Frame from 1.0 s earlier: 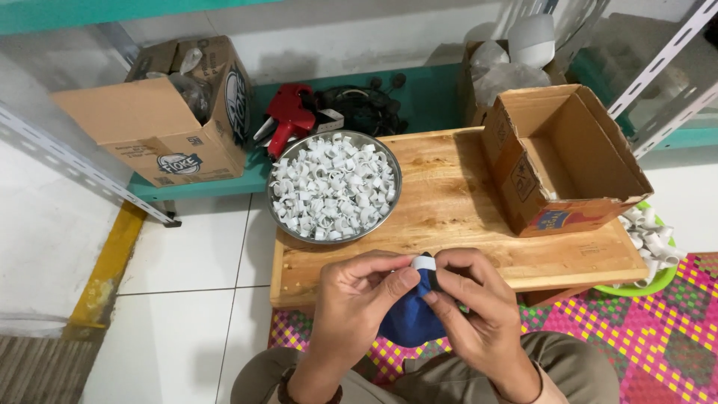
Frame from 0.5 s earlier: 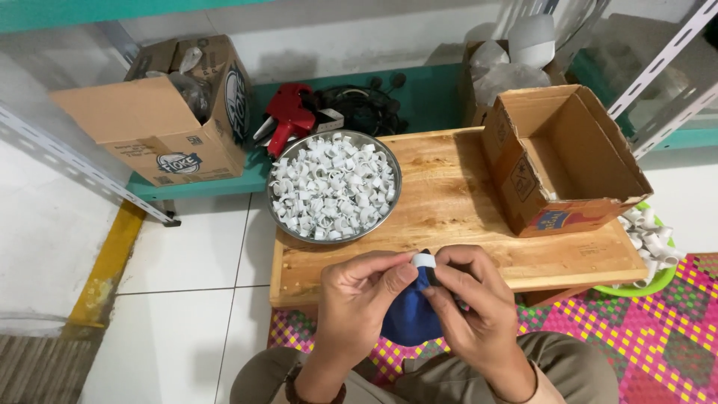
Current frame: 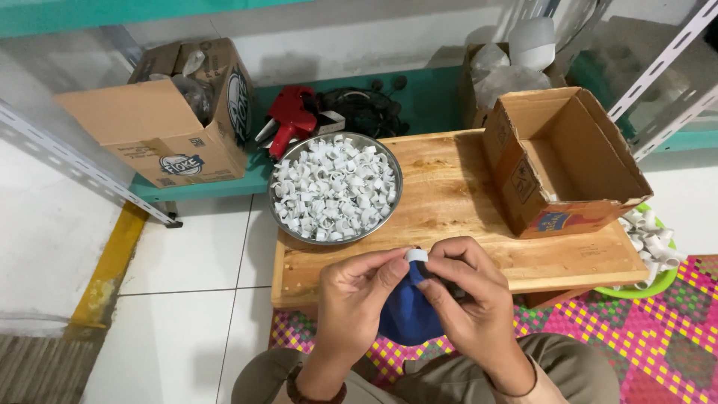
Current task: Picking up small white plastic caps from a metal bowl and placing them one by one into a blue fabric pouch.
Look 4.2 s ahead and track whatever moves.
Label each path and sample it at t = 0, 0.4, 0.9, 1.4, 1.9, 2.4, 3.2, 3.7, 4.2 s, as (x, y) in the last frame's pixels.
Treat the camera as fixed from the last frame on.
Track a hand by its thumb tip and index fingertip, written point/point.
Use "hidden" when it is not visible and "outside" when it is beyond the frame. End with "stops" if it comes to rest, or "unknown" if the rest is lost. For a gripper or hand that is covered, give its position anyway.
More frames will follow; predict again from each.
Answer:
small white plastic cap: (417, 256) (418, 263) (413, 263) (409, 265) (410, 271) (420, 269) (547, 196) hidden hidden
blue fabric pouch: (409, 311) (412, 315) (411, 315) (415, 308) (418, 312) (427, 309) (523, 284) (534, 271) (532, 275)
left hand: (404, 269)/(409, 254) (405, 277)/(410, 262) (401, 278)/(406, 263) (402, 280)/(403, 261) (409, 294)/(412, 277) (421, 286)/(420, 273) (554, 214)/(543, 197) (569, 196)/(555, 182) (564, 219)/(561, 199)
right hand: (421, 287)/(420, 265) (426, 295)/(422, 279) (421, 293)/(418, 280) (427, 280)/(430, 265) (424, 286)/(427, 274) (438, 276)/(432, 268) (563, 215)/(573, 205) (575, 197)/(586, 190) (572, 205)/(579, 194)

